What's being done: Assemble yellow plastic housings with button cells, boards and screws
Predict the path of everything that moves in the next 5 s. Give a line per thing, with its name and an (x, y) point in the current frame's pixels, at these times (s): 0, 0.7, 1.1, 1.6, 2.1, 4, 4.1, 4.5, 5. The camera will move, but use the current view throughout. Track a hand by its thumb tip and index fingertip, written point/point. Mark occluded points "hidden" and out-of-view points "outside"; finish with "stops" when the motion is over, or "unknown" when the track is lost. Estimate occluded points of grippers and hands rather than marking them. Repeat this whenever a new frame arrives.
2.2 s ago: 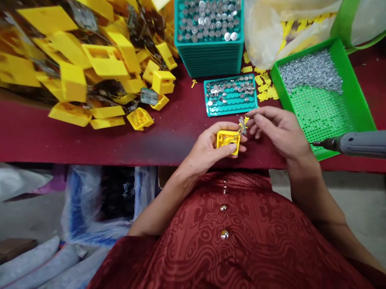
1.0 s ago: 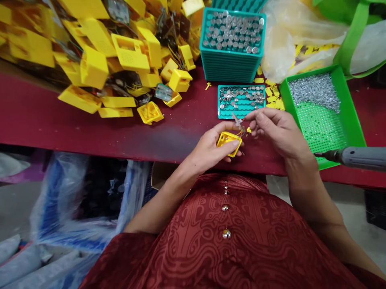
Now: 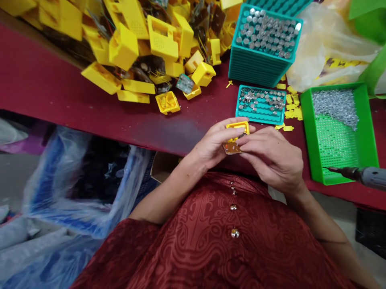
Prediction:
yellow plastic housing: (238, 132) (249, 139) (255, 140) (259, 140) (258, 139) (286, 140) stops
small circuit board with wires: (232, 148) (248, 152) (256, 148) (261, 141) (260, 142) (286, 141) stops
grey electric screwdriver: (368, 176) (368, 176) (368, 176) (368, 176) (368, 176) hidden hidden outside outside
left hand: (248, 129)/(248, 122) (249, 141)/(255, 124) (257, 148)/(260, 127) (265, 152)/(264, 125) (266, 149)/(266, 125) (302, 144)/(288, 131) (304, 146)/(290, 133) (302, 145)/(289, 134) (299, 142)/(288, 132)
right hand: (238, 153)/(234, 156) (257, 157)/(246, 161) (263, 148)/(257, 149) (273, 140)/(268, 142) (271, 143)/(267, 144) unknown

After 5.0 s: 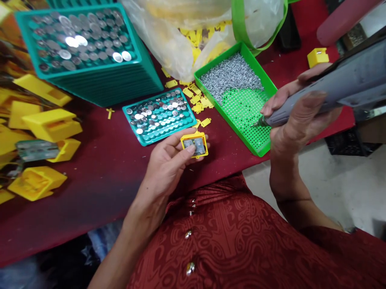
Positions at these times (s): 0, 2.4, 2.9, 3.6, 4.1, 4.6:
yellow plastic housing: (194, 145) (214, 168) (192, 154) (139, 171) (123, 164) (118, 163)
small circuit board with wires: (195, 146) (215, 170) (191, 155) hidden hidden hidden
grey electric screwdriver: (332, 88) (248, 164) stops
left hand: (203, 143)/(198, 132) (217, 166)/(217, 171) (185, 152)/(193, 137) (133, 157)/(152, 150) (120, 160)/(130, 146) (116, 163)/(124, 147)

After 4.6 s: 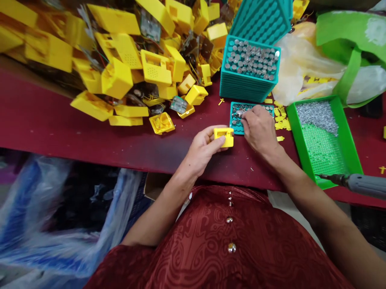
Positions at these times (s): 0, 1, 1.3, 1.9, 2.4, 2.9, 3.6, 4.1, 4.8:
yellow plastic housing: (224, 137) (237, 139) (236, 137) (229, 135) (231, 138) (234, 138) (215, 135) (223, 137) (238, 136)
silver button cell: (241, 115) (250, 134) (236, 134) (228, 132) (230, 135) hidden hidden hidden hidden
silver button cell: hidden hidden hidden hidden hidden hidden hidden (240, 125) (240, 137)
left hand: (232, 137)/(229, 128) (241, 143)/(240, 131) (242, 141)/(237, 128) (234, 138)/(231, 125) (236, 141)/(234, 129) (238, 144)/(239, 131) (217, 133)/(217, 125) (225, 136)/(224, 127) (239, 143)/(237, 127)
right hand: (245, 118)/(241, 121) (250, 133)/(246, 135) (250, 136)/(250, 134) (255, 129)/(248, 131) (255, 131)/(253, 134) (239, 137)/(237, 140) (235, 121)/(233, 126) (240, 125)/(238, 128) (243, 137)/(246, 141)

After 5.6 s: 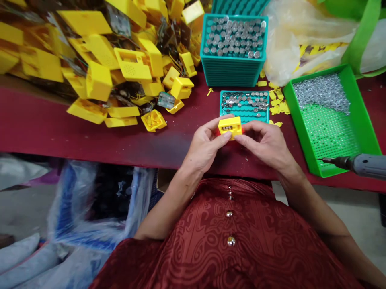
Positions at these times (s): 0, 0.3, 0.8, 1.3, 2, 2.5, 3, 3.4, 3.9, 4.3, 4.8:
yellow plastic housing: (230, 128) (236, 133) (228, 131) (226, 132) (238, 135) (239, 136) (238, 139) (238, 141) (248, 140) (262, 142) (267, 139)
grey electric screwdriver: (363, 165) (363, 165) (363, 165) (363, 165) (363, 165) (363, 165) (363, 165) (363, 165) (363, 165) (363, 165) outside
small yellow battery cover: hidden hidden (260, 133) (251, 139) (255, 131) (242, 135) (239, 137) (238, 138) (248, 139) (262, 139) (267, 137)
silver button cell: (224, 128) (230, 130) (222, 129) (221, 130) (234, 131) hidden hidden hidden hidden hidden hidden
silver button cell: (229, 128) (236, 129) (227, 127) (225, 129) (238, 132) hidden hidden hidden hidden hidden hidden
left hand: (237, 134)/(234, 119) (243, 135)/(241, 125) (235, 132)/(233, 125) (231, 133)/(228, 123) (243, 137)/(238, 123) (241, 140)/(242, 125) (239, 143)/(240, 127) (241, 140)/(239, 133) (257, 149)/(248, 133) (274, 148)/(262, 132) (279, 144)/(267, 130)
right hand: (230, 136)/(233, 136) (247, 129)/(245, 130) (260, 127)/(257, 132) (253, 137)/(250, 141) (254, 132)/(256, 133) (247, 134)/(245, 136) (243, 136)/(245, 137) (236, 138)/(238, 132) (254, 151)/(257, 138) unknown

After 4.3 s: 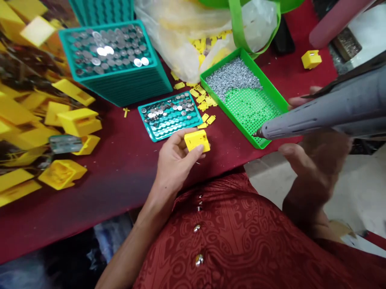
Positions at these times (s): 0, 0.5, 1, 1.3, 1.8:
yellow plastic housing: (197, 142) (203, 137) (201, 135) stops
grey electric screwdriver: (332, 111) (322, 85) (319, 85) (321, 89) (321, 88)
small yellow battery cover: (196, 140) (202, 135) stops
left hand: (207, 145)/(196, 132) (213, 138)/(202, 128) (211, 137)/(199, 126) stops

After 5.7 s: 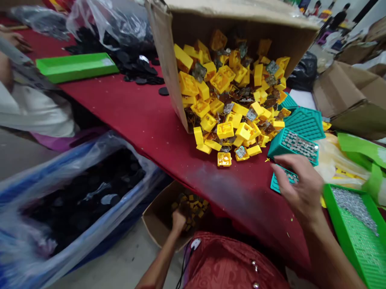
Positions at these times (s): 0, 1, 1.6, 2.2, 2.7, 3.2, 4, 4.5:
yellow plastic housing: hidden hidden (252, 117) (266, 142) (230, 190) (229, 186) (258, 207) (267, 203)
small circuit board with yellow wires: hidden hidden hidden hidden (242, 182) (235, 179) (252, 189) (259, 184)
right hand: (271, 163)/(271, 159) (245, 117)/(239, 108) (256, 117)/(252, 114) (269, 144)/(265, 140) (254, 174)/(247, 175) (239, 164)/(236, 164) (272, 204)/(267, 203) (276, 202)/(271, 202)

